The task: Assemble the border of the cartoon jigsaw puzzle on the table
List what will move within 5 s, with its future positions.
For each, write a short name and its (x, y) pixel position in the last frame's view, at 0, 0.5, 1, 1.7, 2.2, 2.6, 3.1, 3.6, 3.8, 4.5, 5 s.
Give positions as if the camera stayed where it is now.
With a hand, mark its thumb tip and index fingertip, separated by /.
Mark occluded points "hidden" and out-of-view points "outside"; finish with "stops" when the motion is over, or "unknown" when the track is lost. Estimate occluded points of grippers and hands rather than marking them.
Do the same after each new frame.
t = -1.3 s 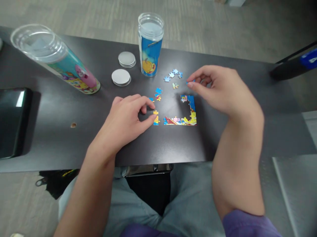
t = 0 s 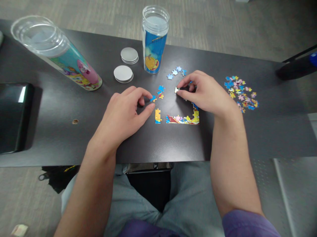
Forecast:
yellow and blue corner puzzle section: (158, 117) (158, 117) (158, 117) (158, 118) (156, 118) (154, 119) (151, 117) (146, 115) stops
pale green puzzle piece: (177, 90) (168, 95) (157, 106) (158, 108) (155, 108) (153, 108) (151, 106) (147, 105) stops
red, yellow and blue puzzle piece: (161, 96) (161, 96) (161, 96) (161, 96) (160, 96) (161, 95) (162, 97) (162, 98) (162, 98) (162, 104) (157, 107)
left hand: (155, 106)/(151, 101) (156, 113)/(152, 101) (153, 115)/(153, 101) (152, 115)/(152, 101) (152, 116)/(153, 101) (151, 116)/(155, 103) (148, 114)/(151, 104) stops
right hand: (176, 95)/(178, 92) (168, 99)/(171, 94) (158, 109)/(159, 106) (161, 104)/(160, 103) (160, 97)/(160, 95) (161, 99)/(160, 94) (162, 102)/(162, 97) (166, 100)/(163, 95) (162, 101)/(163, 98) (166, 108)/(165, 103) (157, 113)/(159, 104)

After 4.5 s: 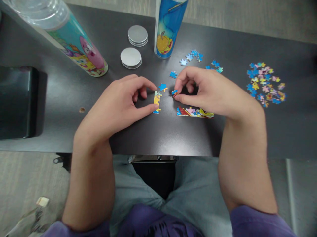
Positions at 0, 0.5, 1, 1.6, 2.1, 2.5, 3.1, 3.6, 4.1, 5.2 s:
pale green puzzle piece: (158, 94) (157, 94) (158, 95) (158, 95) (158, 95) (158, 95) (158, 95) (160, 94) (161, 94) (164, 95)
red, yellow and blue puzzle piece: (175, 93) (170, 96) (167, 105) (161, 111) (163, 111) (161, 111) (162, 111) (165, 111) (166, 110) (168, 111)
blue puzzle piece with a yellow tip: (163, 88) (163, 88) (163, 88) (163, 88) (162, 87) (165, 90) (174, 90) (177, 100) (172, 111) (175, 110)
left hand: (155, 107)/(156, 95) (155, 105)/(156, 94) (154, 106)/(156, 93) (174, 112)/(164, 92) (165, 108)/(155, 85) (161, 108)/(156, 87) (156, 109)/(157, 92) (160, 107)/(158, 91) (164, 109)/(160, 91) (166, 110)/(160, 92)
right hand: (177, 99)/(177, 93) (168, 103)/(171, 94) (165, 104)/(164, 105) (164, 110)/(164, 107) (165, 89)/(165, 88) (165, 94)/(168, 91) (170, 98)/(168, 94) (173, 105)/(177, 101) (170, 110)/(175, 109) (177, 102)/(178, 106)

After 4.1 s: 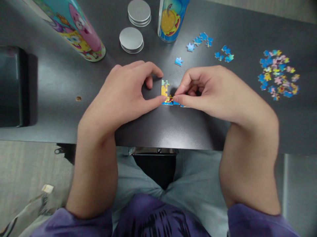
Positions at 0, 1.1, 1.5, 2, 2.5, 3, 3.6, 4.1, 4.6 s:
left hand: (167, 99)/(163, 80) (170, 101)/(163, 81) (166, 99)/(164, 79) (168, 101)/(165, 80) (176, 103)/(164, 79) (180, 101)/(163, 80) (164, 89)/(162, 78) (159, 84)/(158, 78) (163, 83)/(161, 81)
right hand: (173, 100)/(180, 100) (182, 92)/(182, 97) (176, 100)/(182, 101) (175, 101)/(182, 101) (178, 99)/(184, 100) (179, 100)/(185, 98) (233, 65)/(234, 63) (217, 67)/(219, 68) (218, 60)/(216, 59)

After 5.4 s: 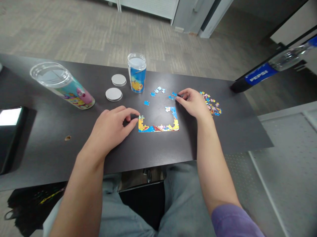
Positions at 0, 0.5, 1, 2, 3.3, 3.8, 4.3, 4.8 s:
blue and pale green puzzle piece: hidden (176, 98) (178, 99) (142, 115) (141, 115) (142, 113) (149, 109) (148, 109)
left hand: (138, 118)/(139, 117) (137, 118)/(138, 116) (137, 118)/(138, 116) (143, 118)/(142, 111) (146, 119)/(139, 114) (142, 119)/(138, 110) (136, 115)/(134, 114) (137, 119)/(137, 117)
right hand: (176, 99)/(177, 97) (174, 101)/(178, 100) (174, 102)/(180, 98) (140, 113)/(144, 107) (139, 108)/(148, 109) (143, 112)/(150, 115) (151, 107)/(154, 110) (155, 104)/(155, 105)

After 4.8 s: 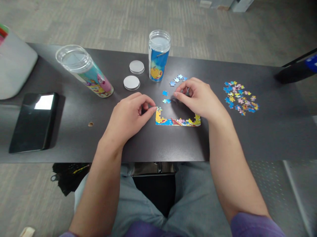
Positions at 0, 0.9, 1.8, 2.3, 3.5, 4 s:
solid blue puzzle piece: (193, 88) (193, 88) (191, 91) (185, 92) (192, 89) (192, 89)
right hand: (174, 95)/(174, 96) (201, 78)/(203, 80) (191, 94)/(195, 91) (187, 92)/(189, 89) (193, 86)/(199, 86) (191, 87)/(197, 83)

